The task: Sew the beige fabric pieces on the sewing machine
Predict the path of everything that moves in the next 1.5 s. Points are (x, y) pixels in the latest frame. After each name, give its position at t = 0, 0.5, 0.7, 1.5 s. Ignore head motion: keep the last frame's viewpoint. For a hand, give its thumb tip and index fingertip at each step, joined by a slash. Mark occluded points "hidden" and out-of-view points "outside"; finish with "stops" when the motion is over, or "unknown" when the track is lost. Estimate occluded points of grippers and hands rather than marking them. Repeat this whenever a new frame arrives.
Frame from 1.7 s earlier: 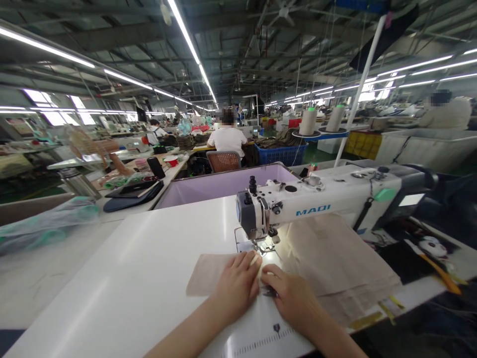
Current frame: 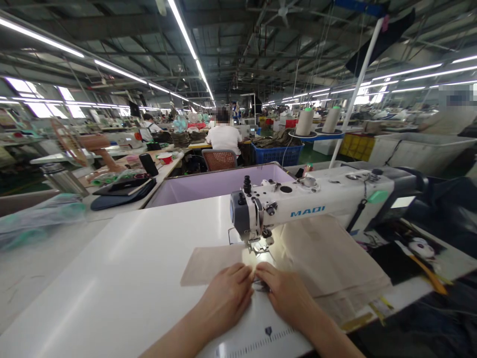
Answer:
folded beige fabric piece: (216, 265) (216, 245) stops
small purple-handled scissors: (261, 285) (262, 275) stops
left hand: (252, 289)/(258, 283) (246, 263)/(252, 261) (247, 264)/(252, 260) (247, 262)/(252, 255)
right hand: (270, 287)/(253, 279) (267, 276)/(253, 273) stops

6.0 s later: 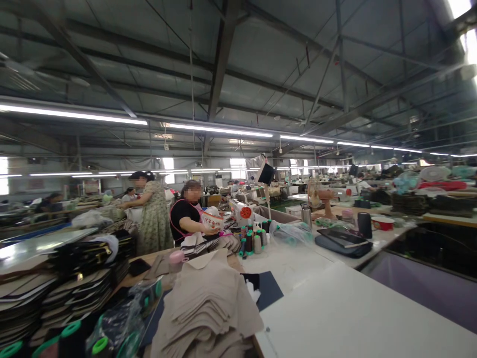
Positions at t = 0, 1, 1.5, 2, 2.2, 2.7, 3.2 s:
white plastic snack bag: hidden (209, 233) (210, 237) (208, 238) (206, 243) (203, 239) (203, 235)

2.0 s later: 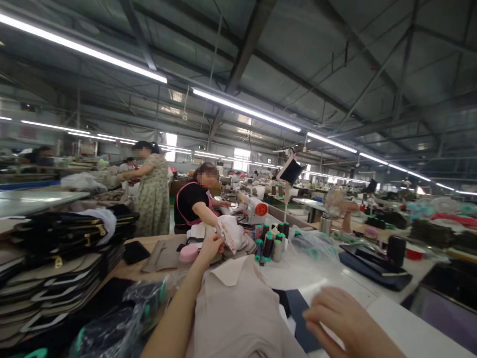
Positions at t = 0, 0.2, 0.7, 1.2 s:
left hand: (228, 234)/(226, 233) (224, 239)/(224, 242) (222, 241)/(221, 247) (215, 243)/(214, 248)

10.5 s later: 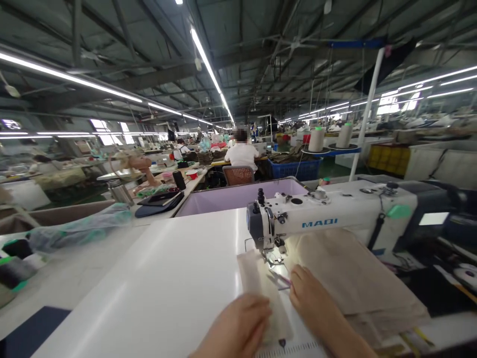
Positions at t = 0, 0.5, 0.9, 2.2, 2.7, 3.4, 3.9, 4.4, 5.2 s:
folded beige fabric piece: hidden (261, 313) (264, 313) (263, 306) (266, 304) (262, 283) (263, 282) (251, 273) (234, 220)
small purple-handled scissors: (282, 279) (303, 307) (316, 312) (277, 310) (280, 319) (273, 292) (291, 294) (291, 292) (330, 279)
right hand: (298, 287)/(289, 292) (315, 337)/(303, 298) (293, 300)/(299, 319) (285, 303)/(270, 297) (286, 308)/(269, 295) (277, 286)/(265, 278) (281, 286)/(286, 299) (287, 286)/(290, 295) (327, 275)/(326, 286)

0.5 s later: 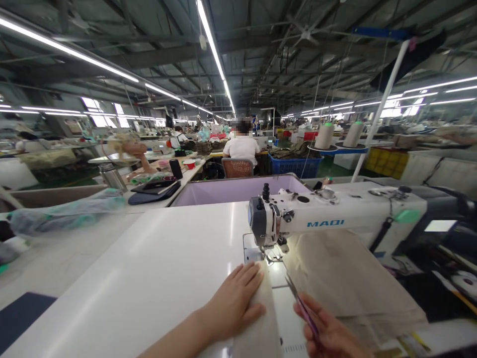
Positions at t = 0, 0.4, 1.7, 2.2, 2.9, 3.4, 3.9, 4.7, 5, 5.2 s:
folded beige fabric piece: (259, 310) (261, 312) (261, 308) (265, 308) (260, 283) (259, 280) (244, 269) (232, 213) stops
beige fabric piece: hidden hidden hidden hidden hidden hidden hidden (326, 281) (316, 269) (277, 309)
small purple-handled scissors: (302, 306) (315, 312) (274, 306) (276, 316) (269, 288) (288, 291) (289, 289) (329, 279) (318, 326) (309, 352)
left hand: (261, 307)/(267, 273) (270, 300)/(269, 270) (267, 292)/(270, 267) (265, 325)/(275, 291) (262, 293)/(268, 272) (261, 290)/(266, 268) (239, 283)/(253, 267) (274, 290)/(290, 276) (289, 302)/(316, 277) (243, 338)/(271, 335)
right hand: (314, 337)/(301, 297) (292, 298)/(296, 317) (281, 300)/(266, 293) (283, 305)/(265, 291) (274, 282)/(261, 273) (278, 283)/(282, 296) (285, 283)/(288, 293) (326, 274)/(324, 285) (306, 313)/(299, 316) (290, 345)/(288, 348)

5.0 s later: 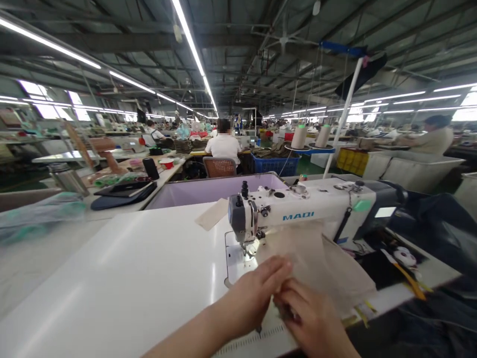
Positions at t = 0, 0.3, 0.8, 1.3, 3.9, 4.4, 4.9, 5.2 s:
beige fabric piece: (291, 261) (256, 304) (235, 314) (238, 292) (227, 316) stops
small purple-handled scissors: (292, 312) (284, 337) (281, 311) (278, 292) hidden hidden (271, 299) (271, 295)
left hand: (267, 295)/(290, 268) (223, 338)/(250, 329) outside/(228, 333) (201, 298)/(210, 299) (186, 318)/(196, 312) (185, 314)/(196, 309) (187, 312)/(194, 315) (181, 330)/(194, 317)
right hand: (282, 303)/(276, 306) (268, 334)/(266, 338) (268, 355)/(255, 355) (264, 285)/(271, 279) unknown

